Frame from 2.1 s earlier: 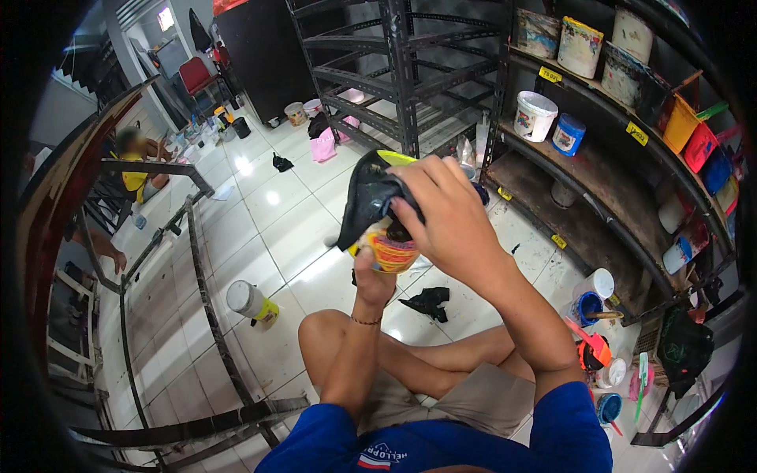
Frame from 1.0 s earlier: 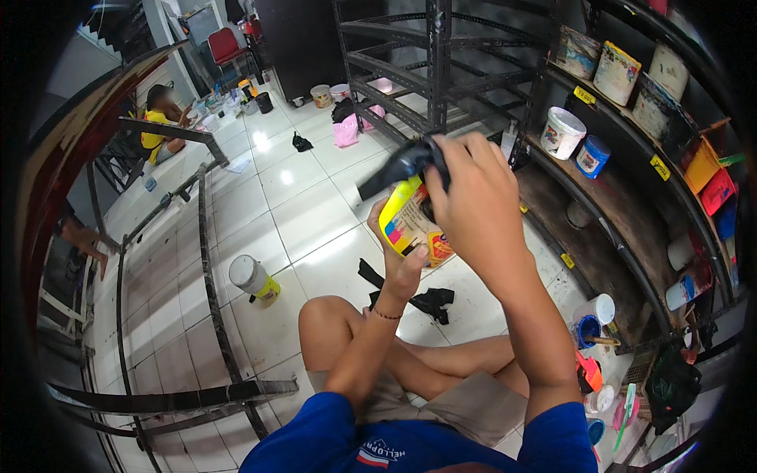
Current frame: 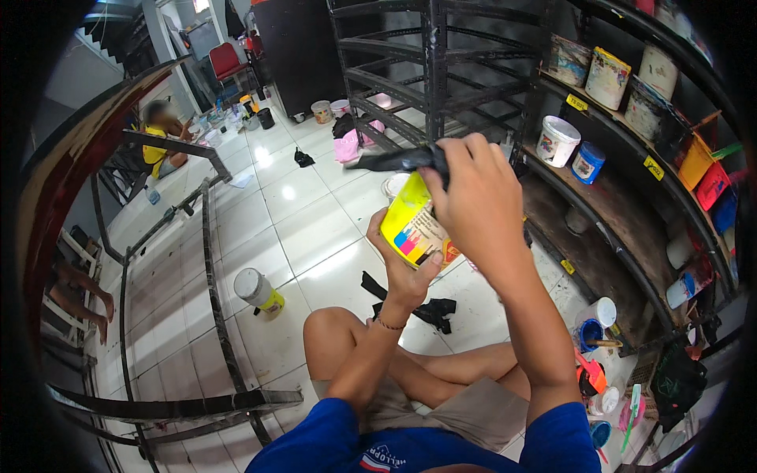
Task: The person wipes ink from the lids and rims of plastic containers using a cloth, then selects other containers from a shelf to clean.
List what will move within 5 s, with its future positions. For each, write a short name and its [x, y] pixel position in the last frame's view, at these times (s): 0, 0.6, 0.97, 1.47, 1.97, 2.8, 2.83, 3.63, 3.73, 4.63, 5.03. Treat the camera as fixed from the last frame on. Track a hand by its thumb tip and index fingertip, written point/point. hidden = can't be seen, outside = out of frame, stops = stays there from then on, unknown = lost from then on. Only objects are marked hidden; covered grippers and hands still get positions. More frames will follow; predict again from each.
neon yellow ink tub: [418, 225] [415, 212] [427, 257] [420, 231] [433, 156] [445, 196] [443, 196] [434, 200] [442, 210] [445, 224] [447, 232]
large black cloth: [408, 160] [524, 150] [398, 231] [409, 208] [413, 231] [492, 215] [484, 218] [452, 227] [483, 217] [484, 214] [473, 237]
left hand: [440, 254]/[386, 208] [357, 229]/[404, 201] [363, 237]/[404, 212] [374, 217]/[414, 195] [373, 185]/[415, 165] [431, 232]/[422, 183] [429, 226]/[420, 183] [448, 233]/[412, 189] [443, 249]/[417, 197] [449, 265]/[414, 197] [451, 272]/[433, 218]
right hand: [441, 178]/[446, 148] [549, 137]/[535, 133] [427, 205]/[414, 181] [443, 202]/[444, 179] [429, 237]/[422, 224] [476, 210]/[492, 186] [475, 212]/[491, 190] [473, 209]/[479, 165] [488, 201]/[492, 168] [497, 162]/[480, 172] [483, 226]/[484, 234]

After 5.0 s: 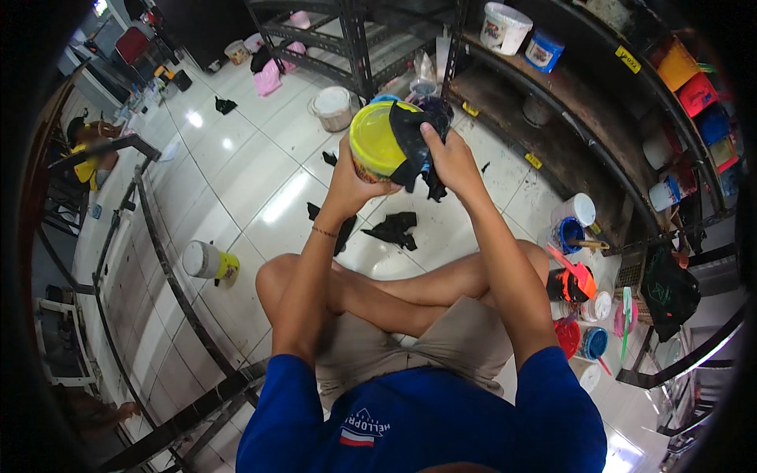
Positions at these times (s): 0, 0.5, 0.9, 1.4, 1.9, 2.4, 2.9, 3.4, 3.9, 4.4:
neon yellow ink tub: [380, 141] [312, 140] [303, 148] [314, 145] [401, 189] [402, 197] stops
large black cloth: [418, 142] [396, 238] [455, 178] [355, 240] [468, 181] [452, 169] [422, 199] [410, 165] [415, 172] [378, 207]
small crumpled black rag: [394, 228] [417, 218] [456, 157] [455, 170] [453, 188] stops
left hand: [398, 187]/[364, 130] [321, 157]/[301, 149] [304, 154]/[287, 141] [308, 153]/[290, 141] [407, 218]/[382, 184] [314, 156]/[342, 145] [346, 189]/[385, 132] [391, 193]/[418, 173] [362, 188]/[358, 196] [367, 203]/[372, 219]
right hand: [426, 127]/[430, 137] [393, 238]/[394, 220] [458, 171]/[466, 161] [375, 231]/[366, 220] [472, 168]/[473, 167] [470, 150]/[463, 148] [420, 169]/[420, 169] [412, 173]/[403, 158] [421, 188]/[426, 173] [391, 221]/[384, 212]

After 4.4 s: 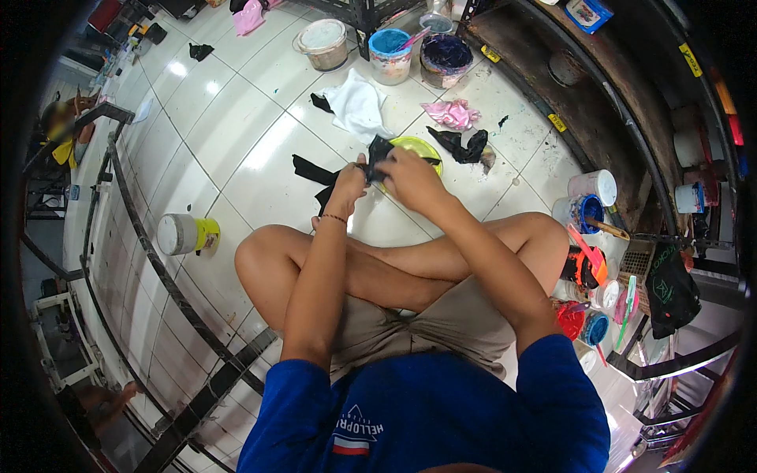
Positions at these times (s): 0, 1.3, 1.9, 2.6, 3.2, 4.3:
neon yellow ink tub: [414, 160] [407, 176] [407, 172] [408, 154] [440, 126] [550, 233]
large black cloth: [378, 158] [430, 143] [425, 185] [437, 166] [469, 105] [496, 88]
left hand: [364, 152]/[370, 169] [392, 160]/[374, 164] [387, 152]/[372, 162] [374, 155]/[365, 143] [415, 127]/[400, 84] [450, 186]/[407, 113]
right hand: [394, 176]/[386, 165] [438, 160]/[428, 150] [433, 190]/[435, 188] [436, 134]/[432, 140] [469, 106]/[476, 85] outside/[465, 1]

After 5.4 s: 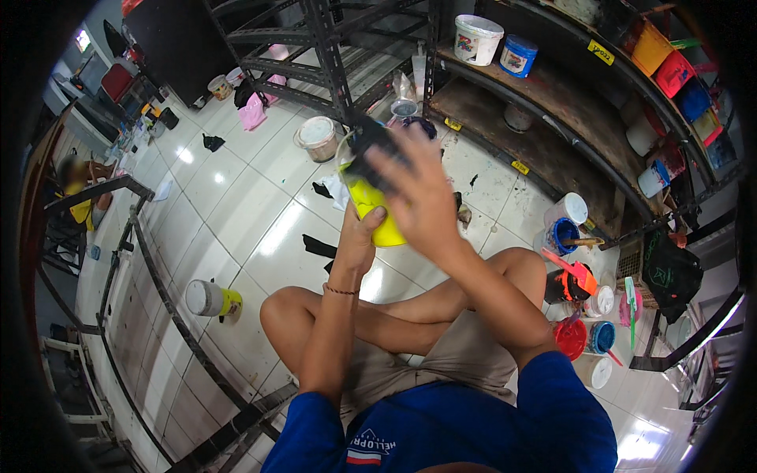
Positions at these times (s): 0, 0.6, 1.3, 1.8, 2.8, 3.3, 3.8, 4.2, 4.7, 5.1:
neon yellow ink tub: [373, 199] [358, 177] [364, 188] [351, 185] [338, 159] [233, 243] [223, 252] [215, 251] stops
large black cloth: [374, 151] [349, 202] [418, 124] [371, 148] [415, 143] [398, 201] [415, 242] [414, 246] [399, 250] [393, 194]
left hand: [380, 208]/[376, 182] [360, 212]/[355, 179] [314, 211]/[355, 168] [331, 205]/[350, 163] [367, 193]/[312, 164] [252, 252]/[221, 254] [243, 258]/[222, 276] [246, 253]/[223, 250] [235, 257]/[218, 256] [233, 222]/[209, 232]
right hand: [391, 188]/[378, 156] [390, 180]/[386, 143] [427, 139]/[413, 141] [397, 161]/[386, 131] [403, 158]/[388, 153] [386, 193]/[378, 196] [398, 229]/[394, 231] [398, 234]/[395, 237] [393, 240]/[391, 240] [391, 191]/[395, 196]

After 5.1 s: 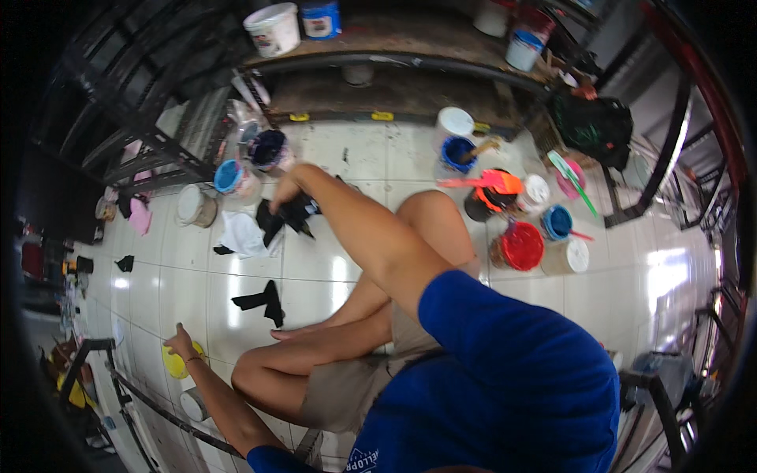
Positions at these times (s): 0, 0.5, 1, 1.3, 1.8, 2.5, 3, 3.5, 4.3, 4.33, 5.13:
large black cloth: [282, 215] [272, 205] [260, 191] [305, 235] [322, 250] [331, 244] stops
left hand: [178, 325]/[167, 345] [219, 258]/[205, 258] [246, 273]/[237, 269] [258, 269]/[248, 262] [276, 263]/[266, 255] [276, 275]/[267, 270] [266, 279]/[263, 281] [263, 277]/[261, 278] [271, 275]/[267, 274] stops
right hand: [270, 219]/[280, 219] [213, 154]/[224, 145] [250, 197]/[244, 176] [310, 240]/[303, 218] [321, 252]/[321, 237] [310, 195]/[315, 178] outside outside outside outside outside

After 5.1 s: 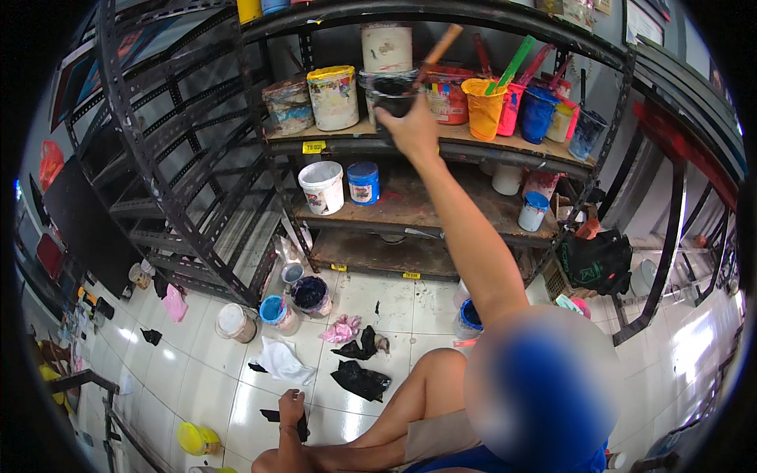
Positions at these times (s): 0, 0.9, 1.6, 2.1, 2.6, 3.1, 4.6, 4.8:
black cup with wooden stick: [393, 104] [421, 219] [423, 188] stops
right hand: [377, 111]/[408, 94] [415, 220]/[432, 211] [423, 202]/[442, 194] [432, 115]/[462, 99] [425, 107]/[452, 100] [427, 108]/[467, 98] [484, 113]/[510, 110] [490, 120]/[522, 117]

